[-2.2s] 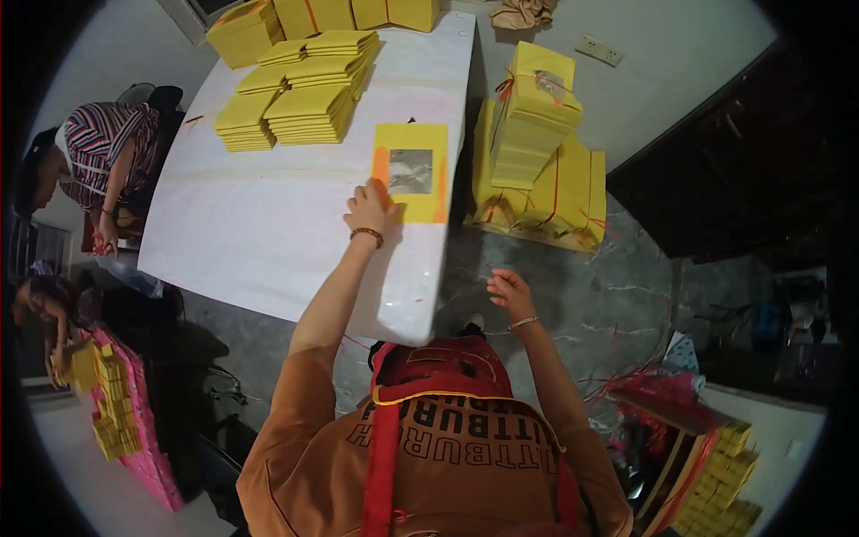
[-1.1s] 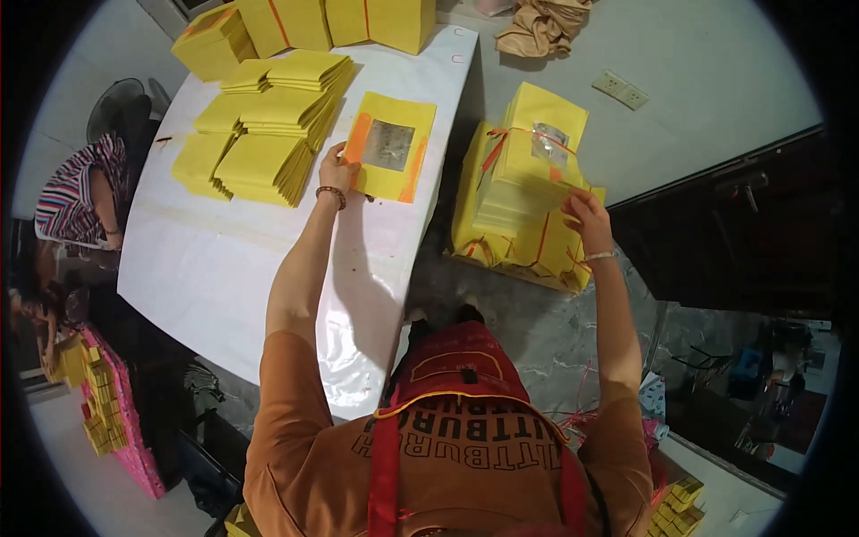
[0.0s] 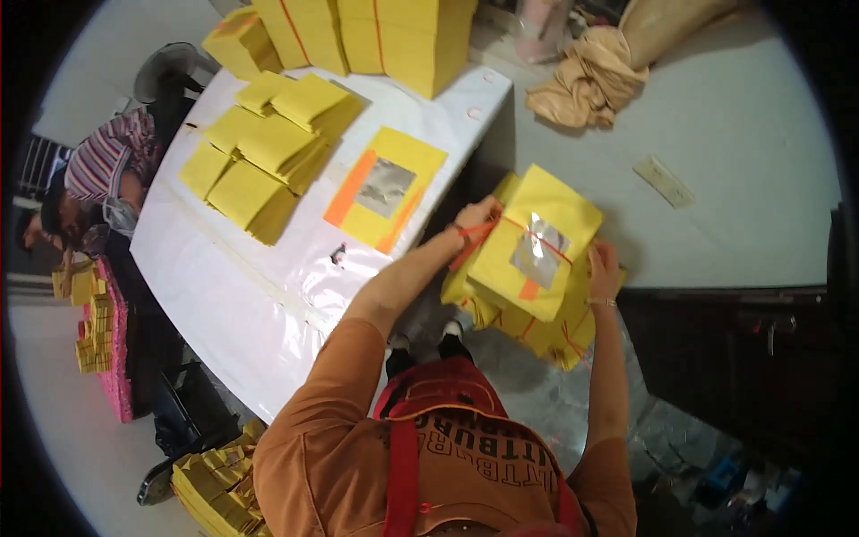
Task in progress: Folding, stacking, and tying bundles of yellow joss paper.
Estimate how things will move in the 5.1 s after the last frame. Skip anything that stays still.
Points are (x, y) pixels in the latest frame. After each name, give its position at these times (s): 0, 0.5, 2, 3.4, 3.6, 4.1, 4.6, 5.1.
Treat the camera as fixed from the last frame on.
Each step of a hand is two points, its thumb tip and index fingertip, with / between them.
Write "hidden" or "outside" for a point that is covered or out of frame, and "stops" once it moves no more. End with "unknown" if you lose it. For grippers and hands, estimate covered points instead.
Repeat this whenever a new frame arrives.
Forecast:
tall stack of yellow joss paper: (533, 244) (538, 251) (579, 307) (321, 189) (345, 154) (358, 170) (293, 261) (283, 231)
red plastic string: (499, 222) (509, 228) (613, 262) (73, 346) (69, 262) (93, 212) (114, 178) (121, 169)
left hand: (502, 221)/(498, 214) (503, 227)/(502, 222) (620, 302)/(603, 301) (61, 286)/(66, 263) (69, 223)/(78, 200) (97, 136)/(103, 152) (79, 170)/(111, 176) (77, 119)/(119, 119)
right hand: (588, 250)/(590, 243) (575, 259)/(581, 245) (594, 337)/(575, 323) (380, 288)/(351, 278) (389, 282)/(365, 266) (348, 281)/(351, 252) unknown

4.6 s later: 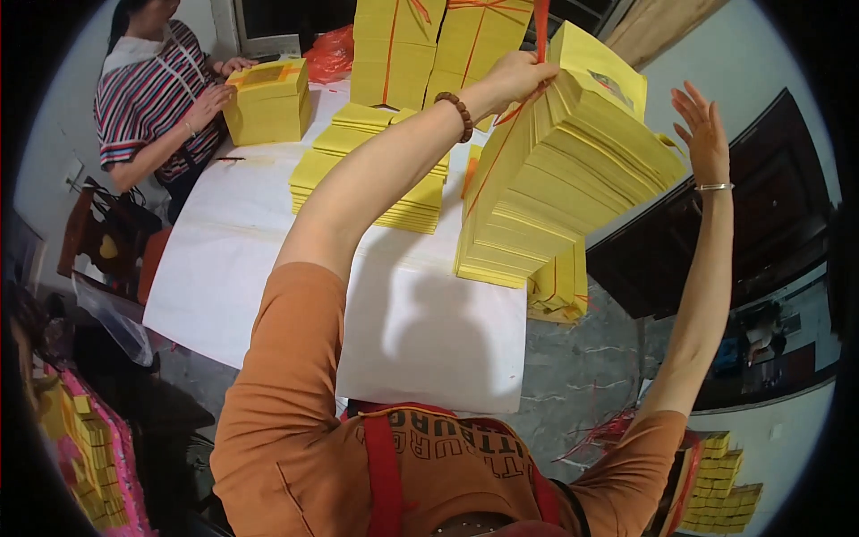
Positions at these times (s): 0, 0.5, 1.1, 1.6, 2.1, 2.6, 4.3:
tall stack of yellow joss paper: (561, 168) (548, 151) (548, 148) (548, 148) (548, 148) (546, 148) (551, 153)
red plastic string: (537, 83) (516, 80) (521, 76) (530, 75) (524, 66) (536, 65) (468, 97)
left hand: (561, 65)/(551, 82) (521, 30)/(513, 55) (509, 14)/(508, 32) (526, 63)/(550, 37) (536, 19)/(533, 8) outside (446, 97)/(452, 101)
right hand: (713, 105)/(690, 83) (645, 76)/(609, 83) (601, 92)/(590, 73) unknown

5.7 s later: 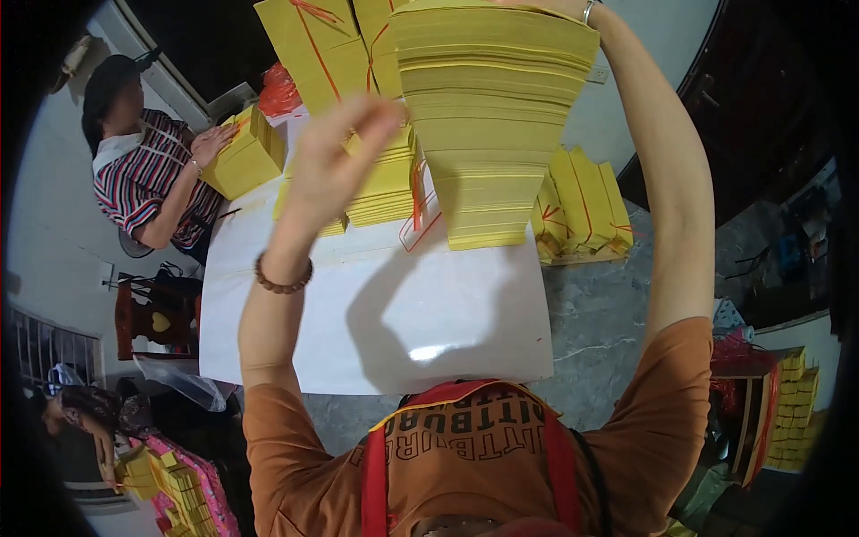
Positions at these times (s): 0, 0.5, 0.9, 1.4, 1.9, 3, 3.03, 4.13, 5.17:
tall stack of yellow joss paper: (490, 114) (547, 110) (538, 98) (521, 86) (509, 90) (497, 113) (496, 113) (493, 174) (493, 174)
short stack of yellow joss paper: hidden hidden hidden hidden hidden hidden hidden (500, 66) (495, 47)
left hand: (411, 131)/(407, 112) (455, 40)/(443, 1) (463, 39)/outside (458, 26)/outside (458, 29)/outside (475, 145)/(429, 80) (475, 144)/(430, 81) (479, 128)/(437, 81) (479, 124)/(429, 75)
right hand: outside (601, 9)/outside (591, 114)/(553, 83) (546, 126)/(551, 83) (535, 141)/(552, 91) (526, 136)/(538, 88) (526, 136)/(537, 88) (524, 132)/(536, 75) (531, 122)/(555, 82)

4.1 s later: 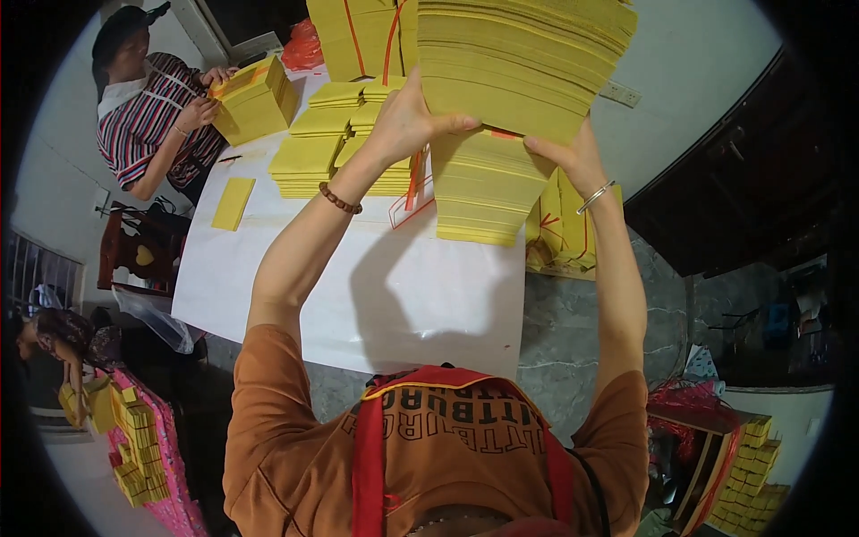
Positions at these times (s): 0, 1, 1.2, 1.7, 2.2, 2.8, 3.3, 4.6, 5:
short stack of yellow joss paper: (517, 64) (516, 42) (511, 43) (506, 37) (508, 31) (513, 37) (477, 38) (316, 267) (363, 295)
left hand: (478, 127)/(446, 68) (479, 123)/(438, 60) (472, 125)/(435, 65) (467, 119)/(429, 67) (468, 116)/(430, 58) (382, 55)/(405, 54) outside (267, 283)/(240, 220) (329, 302)/(301, 250)
right hand: (527, 140)/(556, 82) (538, 131)/(575, 94) (529, 131)/(569, 92) (534, 128)/(581, 86) (569, 116)/(582, 96) (600, 118)/(562, 99) (595, 108)/(538, 88) (397, 268)/(367, 268) (423, 278)/(397, 279)

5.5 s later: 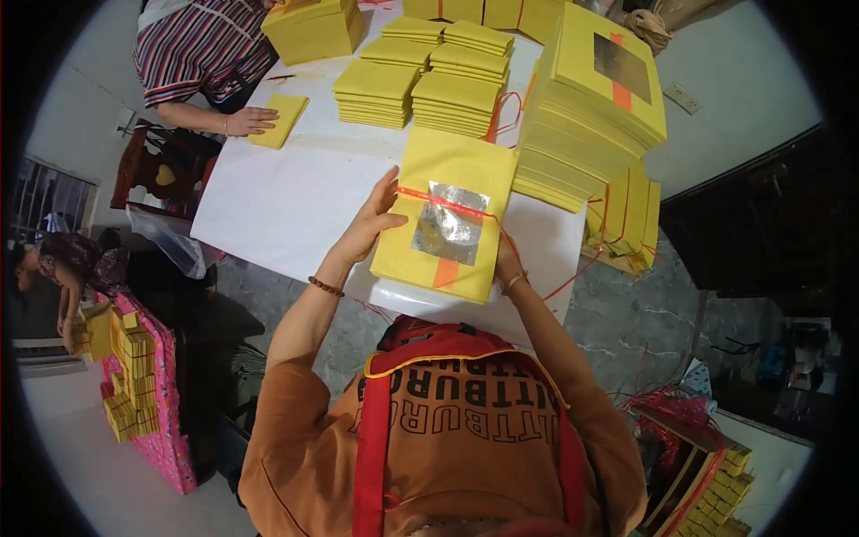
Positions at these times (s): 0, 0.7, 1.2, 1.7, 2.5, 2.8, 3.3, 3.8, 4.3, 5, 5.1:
red plastic string: (491, 217) (491, 217) (625, 203) (622, 164) (704, 92) (693, 75) (601, 2) (647, 70) (640, 44) (619, 45) (617, 50)
left hand: (400, 218)/(394, 167) (425, 139)/(434, 110) (490, 148)/(498, 152) (482, 158)/(489, 161) (470, 99)/(475, 98) outside (663, 9)/(654, 12) (604, 15)/(619, 8) (623, 26)/(614, 29) (615, 14)/(628, 19) (601, 8)/(614, 11)
right hand: (489, 225)/(475, 224) (555, 269)/(603, 245) (604, 218)/(597, 215) (596, 176)/(585, 171) (710, 70)/(691, 66) (684, 21)/(670, 22) (603, 12)/(591, 13) (615, 21)/(613, 20) (624, 16)/(622, 17) (626, 22)/(624, 14) (629, 24)/(629, 18)

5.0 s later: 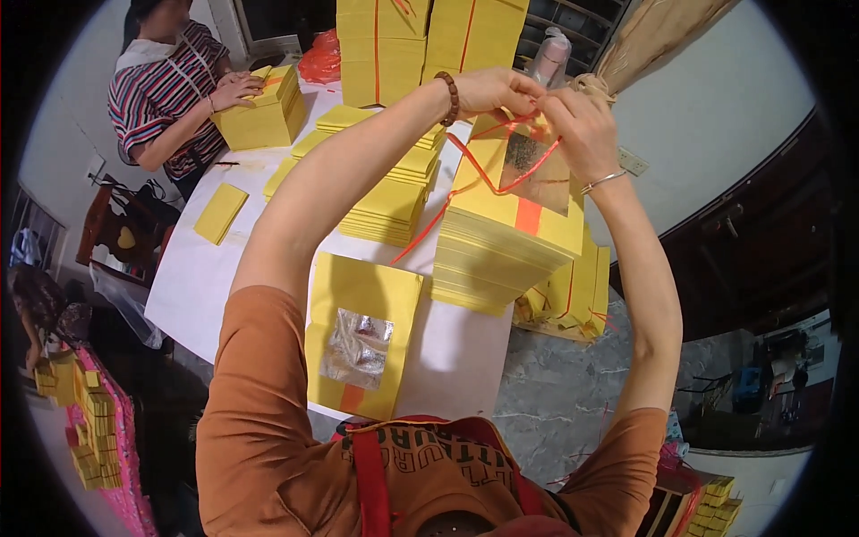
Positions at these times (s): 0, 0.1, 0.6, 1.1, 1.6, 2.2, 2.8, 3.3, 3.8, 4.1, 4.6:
red plastic string: (507, 181) (508, 183) (506, 176) (507, 176) (509, 150) (488, 150) (508, 163) (492, 179) (524, 169) stops
left hand: (538, 108)/(553, 111) (524, 102)/(540, 102) (471, 91)/(509, 60) (515, 111)/(524, 112) (463, 122)/(473, 125) (512, 123)/(519, 124) (517, 132)/(518, 129) (503, 137)/(507, 135) (517, 126)/(525, 129) (519, 120)/(521, 120) (496, 110)/(500, 102)
right hand: (549, 117)/(545, 110) (553, 118)/(552, 112) (549, 116)/(554, 114) (545, 117)/(554, 118) (566, 170)/(578, 174) (501, 149)/(498, 142) (510, 146)/(506, 146) (517, 140)/(516, 139) (521, 123)/(527, 118) (526, 125)/(537, 122) (537, 157)/(546, 154)

